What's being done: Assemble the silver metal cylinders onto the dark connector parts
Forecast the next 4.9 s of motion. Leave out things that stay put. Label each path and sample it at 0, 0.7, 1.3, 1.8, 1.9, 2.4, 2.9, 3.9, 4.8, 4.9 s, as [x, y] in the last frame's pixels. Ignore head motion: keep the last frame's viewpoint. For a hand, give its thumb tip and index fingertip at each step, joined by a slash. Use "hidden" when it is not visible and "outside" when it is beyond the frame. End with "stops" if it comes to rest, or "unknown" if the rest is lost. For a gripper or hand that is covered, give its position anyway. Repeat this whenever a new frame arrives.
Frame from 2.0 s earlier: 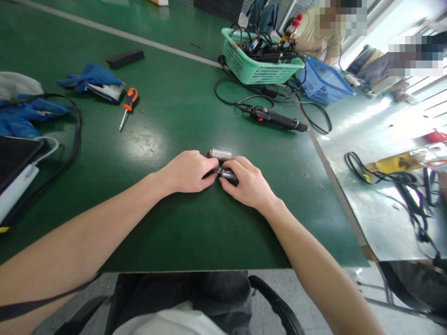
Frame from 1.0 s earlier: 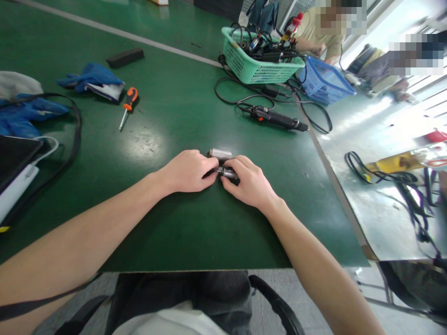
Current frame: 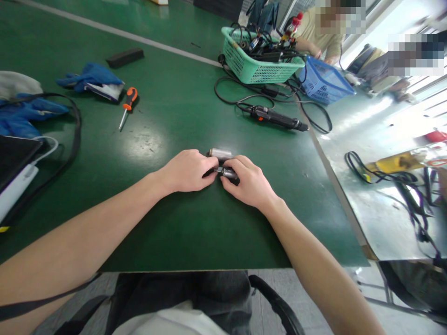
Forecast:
long silver metal cylinder: [221, 154] [221, 154] [221, 154] [221, 154] [221, 154] [227, 167] stops
short silver metal cylinder: [229, 174] hidden hidden [293, 163] stops
small dark connector part: [210, 172] [210, 173] [209, 172] [208, 171] [207, 171] [206, 164] [210, 169] stops
left hand: [215, 173]/[210, 173] [220, 181]/[211, 172] [217, 175]/[210, 173] [216, 174]/[210, 172] [216, 173]/[209, 172] [211, 164]/[210, 158] [215, 170]/[211, 169] stops
right hand: [225, 177]/[222, 171] [247, 186]/[239, 181] [287, 168]/[281, 156] [245, 161]/[247, 140] [224, 163]/[223, 142] [222, 172]/[220, 163] [221, 175]/[218, 165] stops

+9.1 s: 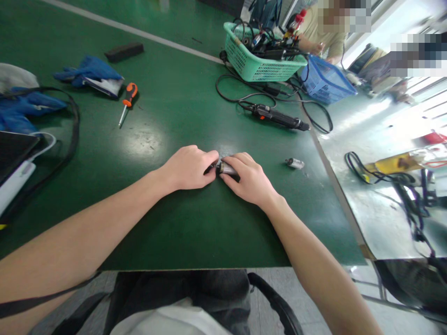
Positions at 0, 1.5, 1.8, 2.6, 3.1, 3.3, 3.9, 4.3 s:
long silver metal cylinder: [228, 168] hidden hidden hidden [221, 146] [225, 146] [226, 149] [226, 152]
short silver metal cylinder: [295, 163] [295, 163] [295, 163] [254, 161] [220, 159] [222, 159] [226, 171] [226, 171]
small dark connector part: [211, 167] [208, 159] [207, 160] [207, 152] [210, 154] [211, 154] [210, 156] [209, 169]
left hand: [214, 169]/[210, 167] [211, 161]/[205, 162] [210, 160]/[205, 162] [204, 154]/[205, 148] [205, 157]/[214, 146] [206, 157]/[215, 145] [206, 157]/[215, 145] [215, 171]/[211, 168]
right hand: [224, 175]/[220, 164] [264, 137]/[259, 133] [288, 153]/[283, 147] [213, 151]/[204, 152] [219, 165]/[216, 152] [223, 165]/[216, 155] [224, 176]/[219, 171] [222, 176]/[219, 169]

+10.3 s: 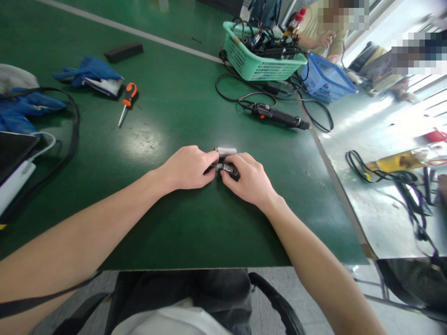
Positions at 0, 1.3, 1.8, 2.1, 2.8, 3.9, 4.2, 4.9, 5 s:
long silver metal cylinder: [226, 151] [226, 151] [226, 151] [226, 151] [225, 152] [230, 166] stops
short silver metal cylinder: [229, 168] [226, 173] [278, 170] [300, 169] [303, 166] stops
right hand: [224, 172]/[224, 167] [228, 177]/[219, 172] [283, 169]/[276, 163] [296, 170]/[288, 163] [226, 166]/[222, 145] [225, 172]/[223, 162] stops

